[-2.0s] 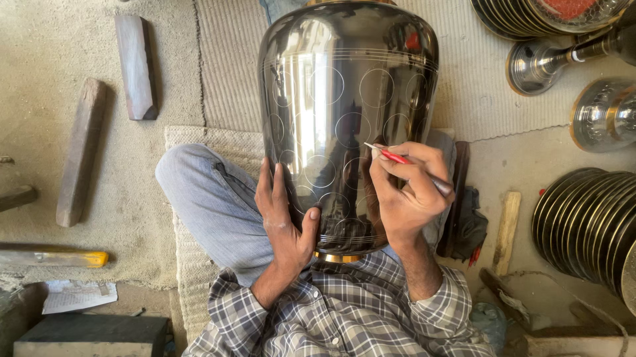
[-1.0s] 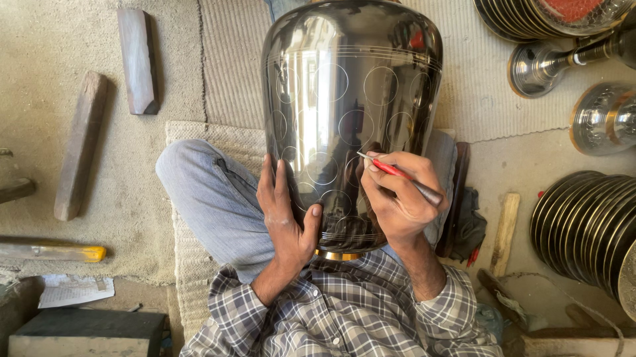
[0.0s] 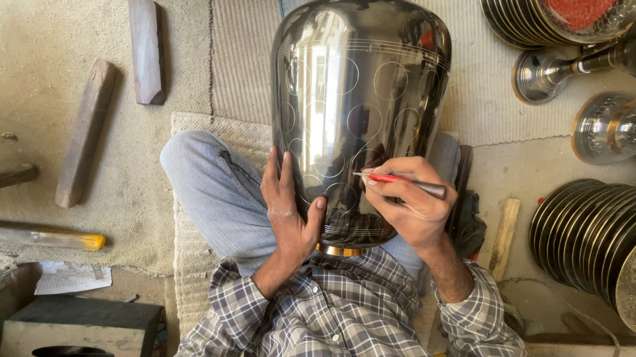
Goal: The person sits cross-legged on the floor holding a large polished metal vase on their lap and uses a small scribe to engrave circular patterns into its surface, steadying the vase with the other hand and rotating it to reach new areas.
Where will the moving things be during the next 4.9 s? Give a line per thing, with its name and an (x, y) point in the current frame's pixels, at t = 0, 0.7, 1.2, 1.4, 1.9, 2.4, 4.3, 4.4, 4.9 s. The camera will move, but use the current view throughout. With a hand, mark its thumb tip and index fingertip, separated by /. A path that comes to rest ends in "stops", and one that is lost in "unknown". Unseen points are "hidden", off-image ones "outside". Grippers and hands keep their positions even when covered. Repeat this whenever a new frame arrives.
red and steel engraving scribe: (399, 182) (400, 191) (401, 204) (390, 230) (384, 233) hidden hidden hidden hidden
left hand: (324, 196)/(286, 155) (323, 195)/(285, 155) (324, 194)/(285, 153) (323, 192)/(284, 152) (321, 191)/(283, 153) (301, 177)/(272, 131) unknown
right hand: (363, 184)/(372, 183) (365, 193)/(375, 195) (364, 204)/(378, 205) (358, 220)/(367, 226) (353, 217)/(359, 225) (445, 122)/(456, 124) (448, 106)/(448, 102) (448, 105)/(450, 101) (455, 107)/(459, 105)

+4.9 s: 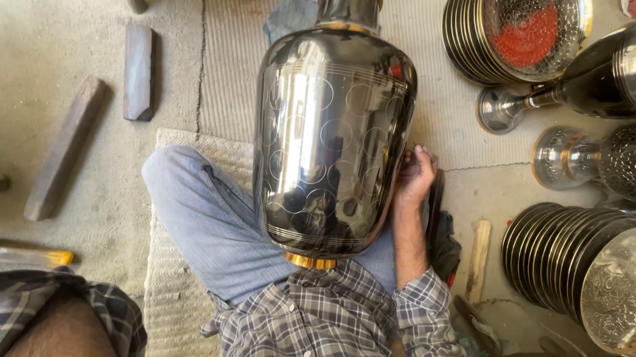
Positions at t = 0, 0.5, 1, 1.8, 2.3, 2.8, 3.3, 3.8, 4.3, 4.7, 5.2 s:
red and steel engraving scribe: hidden hidden hidden (418, 145) (411, 121) (412, 121) (410, 122) (406, 124) stops
right hand: (425, 131)/(428, 130) (421, 135)/(434, 138) (418, 140)/(431, 143) (399, 136)/(407, 140) (383, 109)/(388, 116) (383, 109)/(388, 117) (380, 110)/(385, 116) (376, 112)/(383, 122) (374, 116)/(381, 125) (372, 130)/(382, 134) (371, 129)/(380, 133)

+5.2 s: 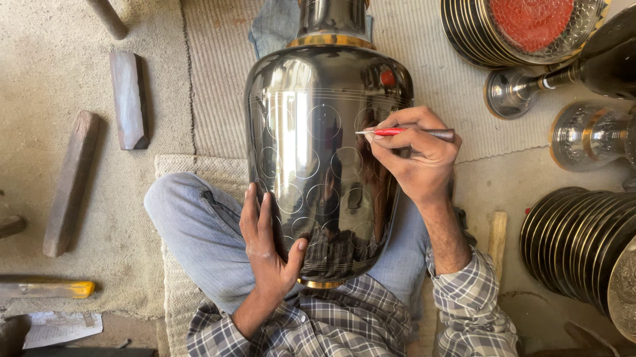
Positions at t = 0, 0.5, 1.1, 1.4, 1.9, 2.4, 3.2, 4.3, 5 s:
red and steel engraving scribe: (404, 133) (406, 140) (409, 153) (402, 185) (397, 193) (393, 197) (387, 210) (389, 205) (393, 212)
right hand: (369, 137)/(379, 141) (371, 146)/(382, 150) (377, 158)/(388, 163) (372, 175)/(382, 183) (365, 180)/(375, 189) (360, 185)/(370, 195) (351, 198)/(362, 208) (357, 208)/(370, 215) (363, 219)/(377, 226)

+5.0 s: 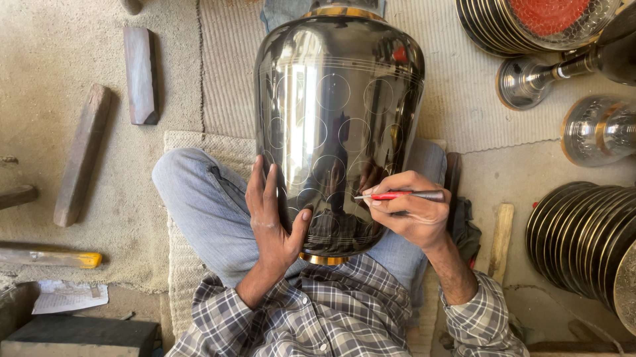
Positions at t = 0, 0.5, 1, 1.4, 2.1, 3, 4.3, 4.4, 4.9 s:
red and steel engraving scribe: (399, 195) (399, 198) hidden hidden hidden (417, 106) (411, 120) (412, 121) (411, 113)
left hand: (310, 208)/(273, 167) (304, 206)/(268, 162) (251, 152)/(276, 138) (265, 179)/(253, 152) (292, 201)/(252, 165) stops
right hand: (368, 202)/(382, 208) (372, 203)/(384, 211) (433, 131)/(443, 135) (437, 128)/(443, 127) (423, 123)/(433, 123) (384, 94)/(389, 104) (379, 116)/(388, 121) stops

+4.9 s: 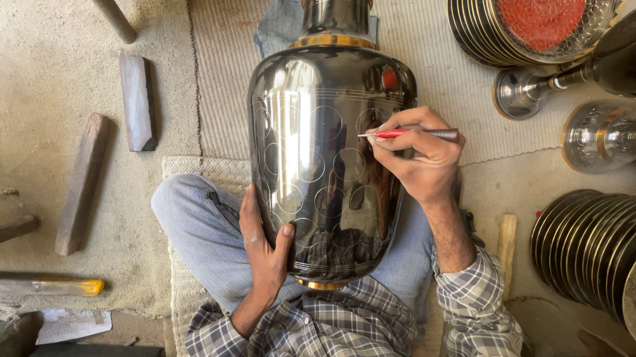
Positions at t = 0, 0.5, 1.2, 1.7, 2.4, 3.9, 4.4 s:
red and steel engraving scribe: (407, 133) (413, 147) (405, 191) (404, 190) (421, 181) (394, 206) (397, 211)
right hand: (372, 139)/(383, 145) (375, 151)/(389, 158) (374, 181)/(383, 190) (369, 178)/(380, 188) (404, 184)/(413, 188) (359, 198)/(368, 205) (364, 211)/(375, 217)

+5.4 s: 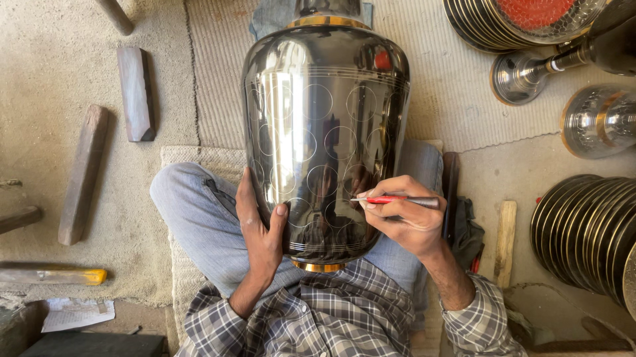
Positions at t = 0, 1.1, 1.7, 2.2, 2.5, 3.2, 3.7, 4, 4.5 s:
red and steel engraving scribe: (395, 199) (383, 245) hidden hidden hidden (405, 103) (404, 106) (403, 106) (395, 115)
left hand: (283, 203)/(247, 172) (279, 202)/(243, 170) (248, 173)/(248, 149) (247, 177)/(257, 153) (266, 195)/(247, 169) (291, 220)/(256, 183) stops
right hand: (362, 204)/(375, 210) (352, 233)/(360, 241) (414, 147)/(424, 148) (422, 133)/(433, 135) (421, 126)/(430, 127) (373, 96)/(380, 102) (372, 96)/(377, 103) (370, 98)/(377, 107) (363, 105)/(370, 114)

